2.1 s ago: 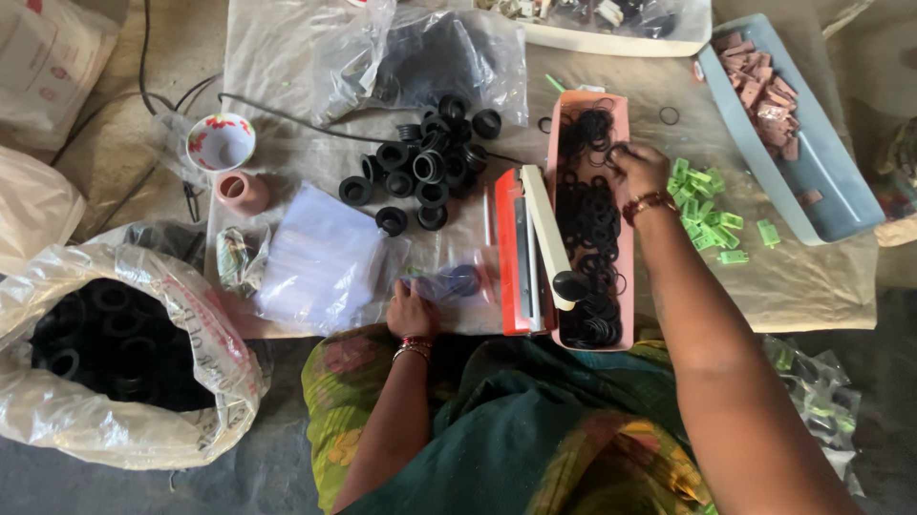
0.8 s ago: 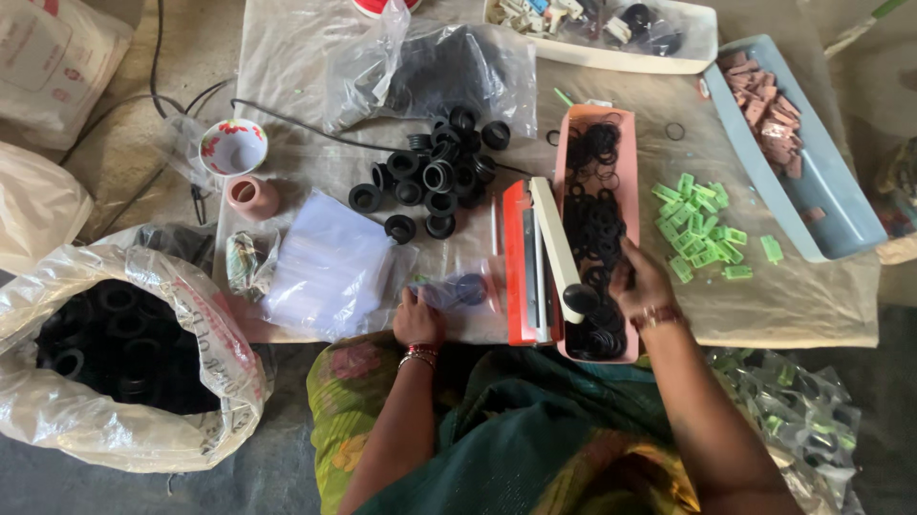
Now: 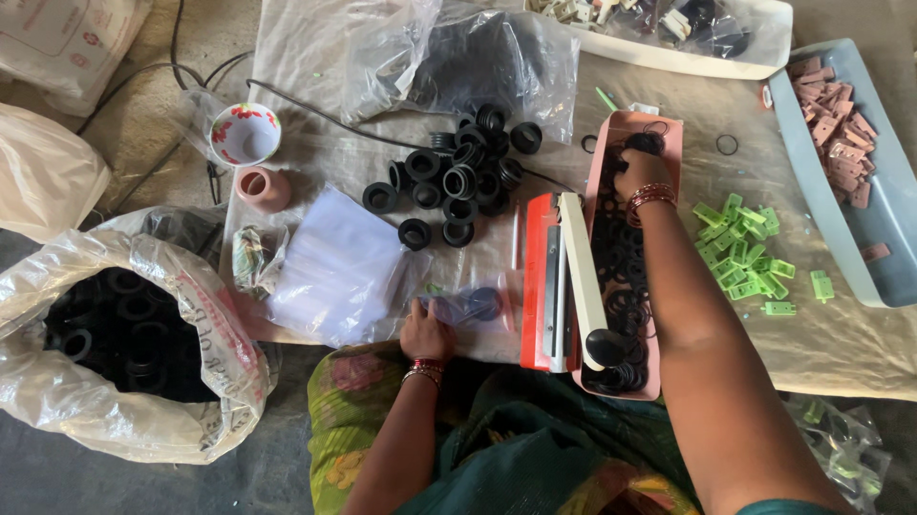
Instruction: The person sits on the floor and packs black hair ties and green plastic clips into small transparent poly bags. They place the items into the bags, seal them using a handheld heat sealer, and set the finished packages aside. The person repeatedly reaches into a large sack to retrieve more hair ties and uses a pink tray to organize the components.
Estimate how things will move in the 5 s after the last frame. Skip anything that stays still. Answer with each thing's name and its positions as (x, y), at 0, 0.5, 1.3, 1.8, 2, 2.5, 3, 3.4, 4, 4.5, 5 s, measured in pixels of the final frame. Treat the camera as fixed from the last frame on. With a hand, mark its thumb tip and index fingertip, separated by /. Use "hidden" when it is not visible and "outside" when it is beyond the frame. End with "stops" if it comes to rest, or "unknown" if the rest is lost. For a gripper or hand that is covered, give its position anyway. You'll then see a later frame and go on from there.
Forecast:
small transparent poly bag: (470, 306) (466, 302) (456, 294) (454, 342) (456, 359) (502, 402) (508, 422) (532, 433) (537, 437) (516, 436) (517, 436)
bunch of black hair ties: (643, 145) (637, 148) (690, 344) (690, 355) stops
small bunch of black hair ties: hidden hidden hidden hidden (709, 376) (603, 463) (505, 421) hidden hidden hidden hidden
left hand: (444, 323)/(435, 301) (441, 318)/(434, 300) (430, 307)/(425, 296) (425, 365)/(431, 352) (452, 376)/(458, 363) (483, 409)/(496, 406) (493, 426)/(501, 420) (512, 437)/(524, 413) (525, 454)/(535, 416) (495, 439)/(512, 413) (498, 445)/(516, 420)
right hand: (620, 173)/(622, 154) (634, 150)/(636, 140) (666, 317)/(675, 319) (703, 325)/(710, 317) (717, 354)/(711, 353) (592, 438)/(576, 427) (530, 452)/(524, 442) (557, 448)/(546, 438) (571, 457)/(552, 437) (702, 308)/(719, 297) (691, 325)/(697, 305)

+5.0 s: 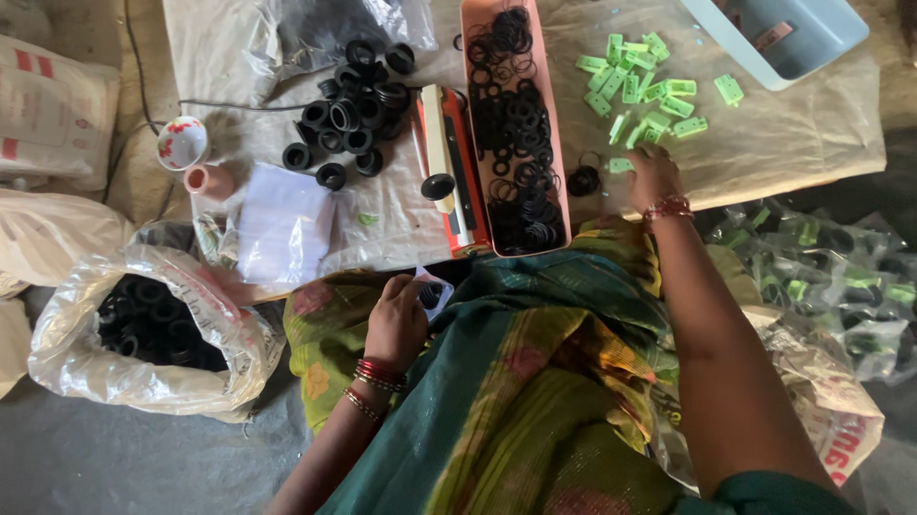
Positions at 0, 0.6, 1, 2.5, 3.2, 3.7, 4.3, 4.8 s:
small transparent poly bag: (431, 292) (426, 290) (426, 289) (452, 273) (445, 278) (454, 271) (433, 289) (430, 289)
green plastic clips: (651, 133) (655, 143) (657, 156) (518, 250) (449, 280) (450, 279) (426, 295) (417, 289)
left hand: (416, 303)/(426, 279) (412, 302)/(422, 278) (409, 297)/(418, 275) (432, 281)/(440, 259) (430, 301)/(428, 266) (417, 280)/(395, 251) (410, 300)/(435, 272) (400, 303)/(425, 272)
right hand: (628, 173)/(626, 151) (653, 151)/(667, 137) (652, 160)/(667, 149) (536, 261)/(536, 247) (459, 299)/(466, 296) (467, 294)/(462, 287) (456, 323)/(441, 304) (462, 339)/(456, 306)

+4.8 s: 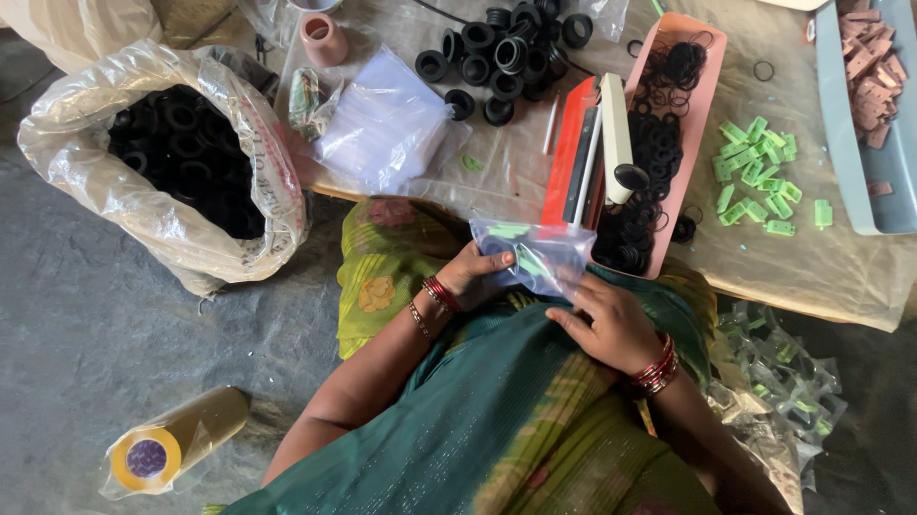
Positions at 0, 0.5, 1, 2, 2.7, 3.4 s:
small transparent poly bag: (533, 256) (534, 259) (545, 247) (557, 179) (548, 172) (544, 179)
green plastic clips: (520, 250) (517, 247) (533, 246) (548, 175) (549, 170) (551, 178)
left hand: (509, 256)/(531, 238) (517, 259)/(531, 241) (530, 243)/(535, 232) (553, 175)/(537, 168) (552, 170)/(539, 171) (524, 184)/(525, 186)
right hand: (551, 316)/(554, 283) (567, 302)/(565, 278) (587, 258)/(581, 225) (638, 105)/(632, 109) (589, 183)/(612, 159) (588, 183)/(606, 158)

